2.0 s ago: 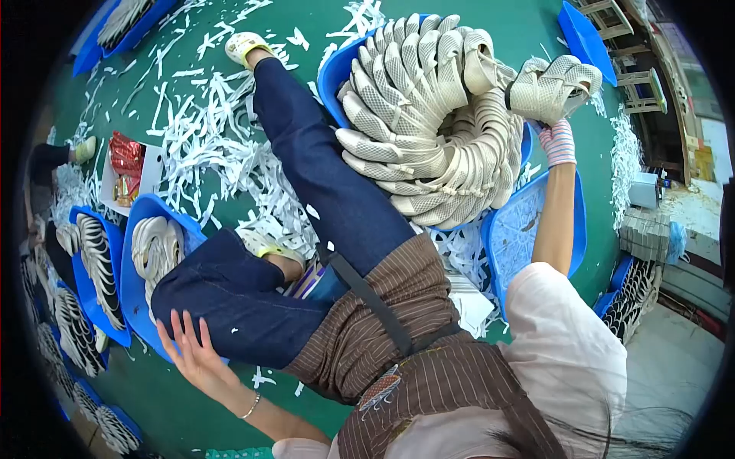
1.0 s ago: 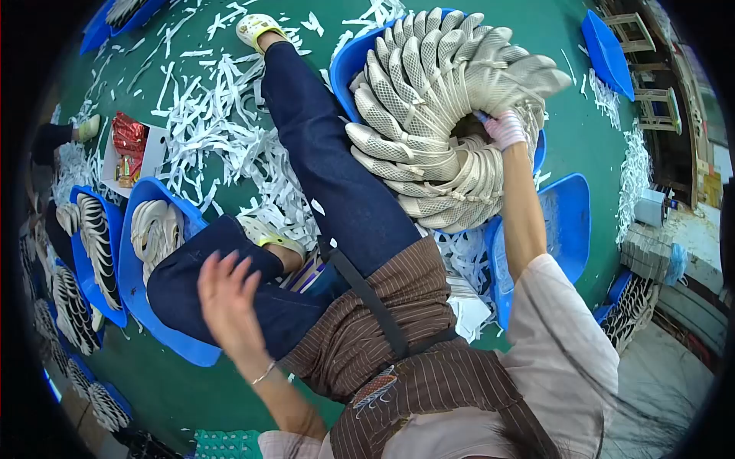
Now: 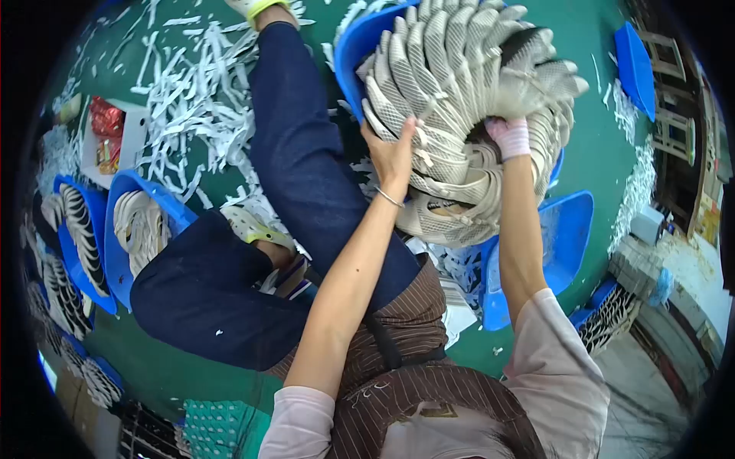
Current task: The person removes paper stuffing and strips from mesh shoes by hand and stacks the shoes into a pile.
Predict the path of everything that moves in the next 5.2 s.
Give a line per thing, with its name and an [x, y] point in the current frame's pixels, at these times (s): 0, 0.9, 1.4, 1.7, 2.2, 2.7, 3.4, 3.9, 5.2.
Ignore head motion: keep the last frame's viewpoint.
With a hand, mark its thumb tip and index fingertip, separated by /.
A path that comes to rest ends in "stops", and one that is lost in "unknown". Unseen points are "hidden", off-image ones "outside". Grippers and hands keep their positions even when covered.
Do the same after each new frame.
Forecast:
cream mesh shoe with strap: hidden [147, 208] [198, 202] [209, 208] [253, 201] [178, 214] [284, 235] [314, 228] [291, 231]
cream mesh shoe with strap: hidden [175, 213] [175, 213] [235, 240] [234, 223] [233, 208] hidden hidden hidden
left hand: [412, 120]/[374, 115] [174, 237]/[161, 236] [191, 241]/[169, 232] [194, 245]/[187, 247] [255, 226]/[267, 235] [199, 250]/[213, 241] [190, 241]/[241, 164] [222, 227]/[254, 173] [213, 260]/[225, 192]
right hand: [504, 96]/[497, 89] [449, 110]/[465, 86] [545, 141]/[552, 113] [530, 146]/[537, 114] [454, 104]/[457, 76] [415, 118]/[405, 97] [327, 236]/[317, 223] [316, 199]/[282, 183] [286, 223]/[257, 191]

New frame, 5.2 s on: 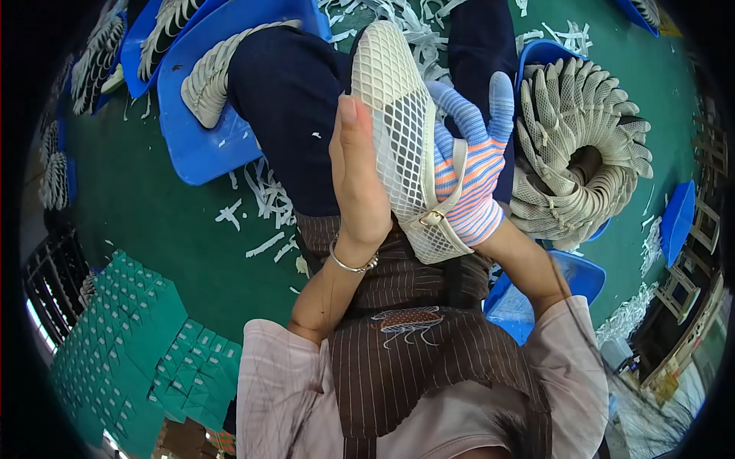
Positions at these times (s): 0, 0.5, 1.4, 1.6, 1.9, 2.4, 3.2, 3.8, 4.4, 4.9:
cream mesh shoe with strap: [404, 147] [403, 156] [381, 143] [385, 141] [385, 139] [376, 156] [301, 159] [283, 164] [316, 158] [349, 180]
left hand: [331, 105]/[370, 74] [332, 111]/[381, 73] [291, 140]/[336, 72] [304, 138]/[350, 80] [309, 135]/[355, 79] [284, 137]/[307, 87] [214, 178]/[249, 109] [212, 186]/[241, 115] [238, 211]/[265, 134] [329, 276]/[297, 159]
right hand: [401, 139]/[413, 91] [405, 184]/[400, 157] [384, 137]/[394, 72] [388, 142]/[411, 68] [379, 141]/[386, 69] [379, 157]/[379, 92] [328, 189]/[333, 177] [307, 184]/[315, 176] [342, 189]/[343, 162] [356, 179]/[351, 163]

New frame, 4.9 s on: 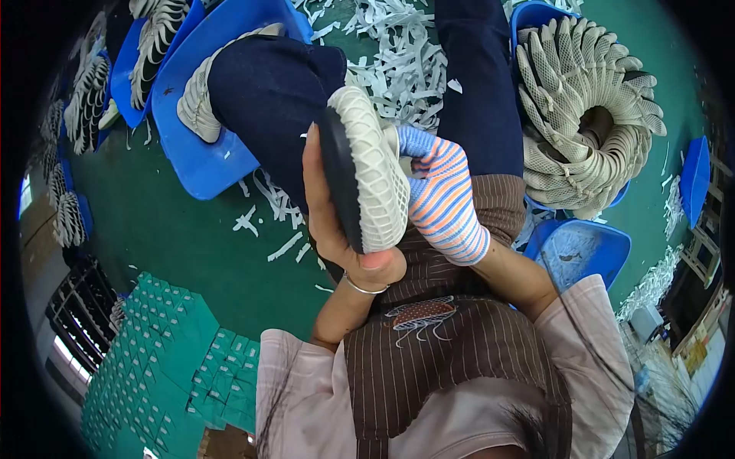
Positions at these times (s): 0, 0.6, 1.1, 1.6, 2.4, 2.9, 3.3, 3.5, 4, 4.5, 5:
cream mesh shoe with strap: [367, 170] [340, 161] [352, 175] [334, 156] [337, 160] [365, 159] [378, 168] [385, 166] [389, 150] [364, 153] [353, 165]
white paper strip: hidden hidden hidden [394, 214] [395, 216] [396, 217] [406, 229] [412, 221] [429, 203] [410, 186] [449, 187]
left hand: [362, 269]/[312, 156] [279, 235]/[298, 139] [273, 158]/[309, 108] [235, 136]/[274, 96] [250, 133]/[294, 90] [263, 125]/[314, 87] [290, 120]/[341, 90] [293, 112]/[346, 86] [301, 113]/[348, 70] [255, 152]/[286, 104] [396, 194]/[377, 165]
right hand: [374, 168]/[367, 153] [384, 168]/[376, 158] [382, 197]/[380, 195] [401, 212]/[402, 187] [408, 219]/[409, 208] [421, 172]/[421, 158] [404, 142]/[395, 121] [402, 139]/[399, 122] [419, 110]/[417, 99] [495, 111]/[487, 91] [444, 153]/[415, 149]

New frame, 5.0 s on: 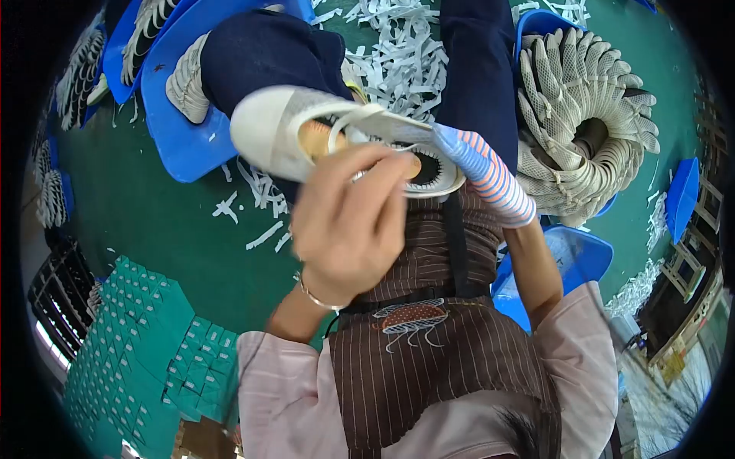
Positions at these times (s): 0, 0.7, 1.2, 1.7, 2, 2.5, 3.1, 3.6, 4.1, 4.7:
cream mesh shoe with strap: [339, 138] [373, 176] [400, 157] [427, 173] [439, 199] [448, 190] [427, 193] [420, 191] [404, 176] [427, 207]
white paper strip: [442, 172] hidden hidden hidden hidden hidden [368, 224] hidden hidden hidden
left hand: [384, 170]/[367, 132] [398, 146]/[396, 138] [392, 137]/[383, 113] [393, 119]/[388, 101] [416, 154]/[405, 153] [439, 149]/[436, 137] [360, 188]/[360, 186] [392, 129]/[374, 112] [385, 106]/[359, 80] [399, 124]/[398, 113]
right hand: [440, 134]/[408, 130] [450, 136]/[416, 114] [421, 124]/[404, 92] [411, 85]/[399, 49] [428, 98]/[404, 98] [445, 120]/[424, 118] [432, 94]/[394, 104] [431, 90]/[395, 101] [408, 122]/[406, 80] [417, 119]/[401, 88]

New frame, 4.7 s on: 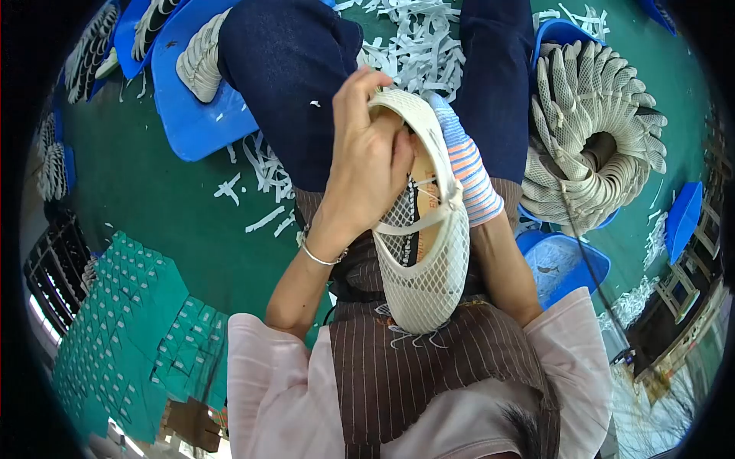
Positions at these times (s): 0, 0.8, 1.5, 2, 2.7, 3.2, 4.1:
cream mesh shoe with strap: [423, 212] [443, 203] [451, 209] [440, 207] [445, 223] [451, 214] [426, 199]
left hand: [402, 133]/[401, 122] [433, 118]/[418, 106] [287, 177]/[290, 170] [405, 122]/[399, 116] [445, 193]/[438, 188] [443, 152]/[440, 132] [421, 171]/[419, 154]
right hand: [419, 129]/[406, 97] [446, 134]/[446, 92] [455, 113]/[429, 108] [435, 114]/[415, 100] [443, 133]/[422, 103] [459, 112]/[427, 101] [427, 128]/[423, 91]

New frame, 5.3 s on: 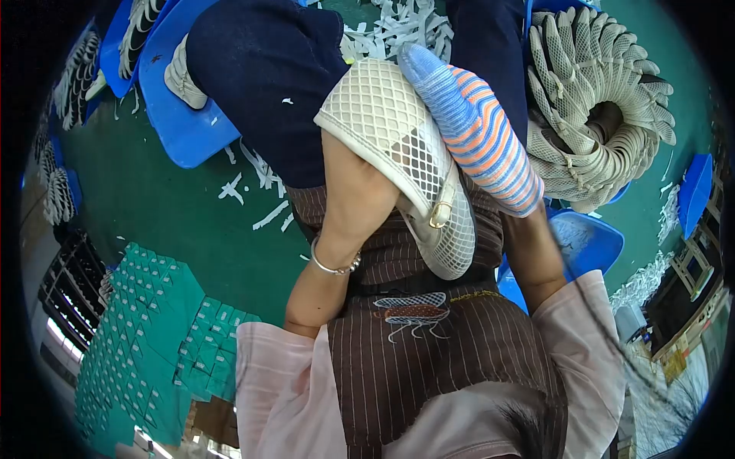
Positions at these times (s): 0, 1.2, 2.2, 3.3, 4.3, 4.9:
cream mesh shoe with strap: [404, 163] [397, 168] [387, 199] [396, 250] [393, 271] [487, 165]
left hand: [416, 130]/[385, 69] [405, 189]/[394, 137] [397, 197]/[408, 151] [389, 206]/[435, 222] [352, 235]/[384, 238] [217, 193]/[224, 185]
right hand: [418, 114]/[413, 85] [384, 79]/[380, 87] [325, 125]/[375, 132] [313, 184]/[373, 183] [310, 230]/[362, 205] [487, 77]/[455, 61]

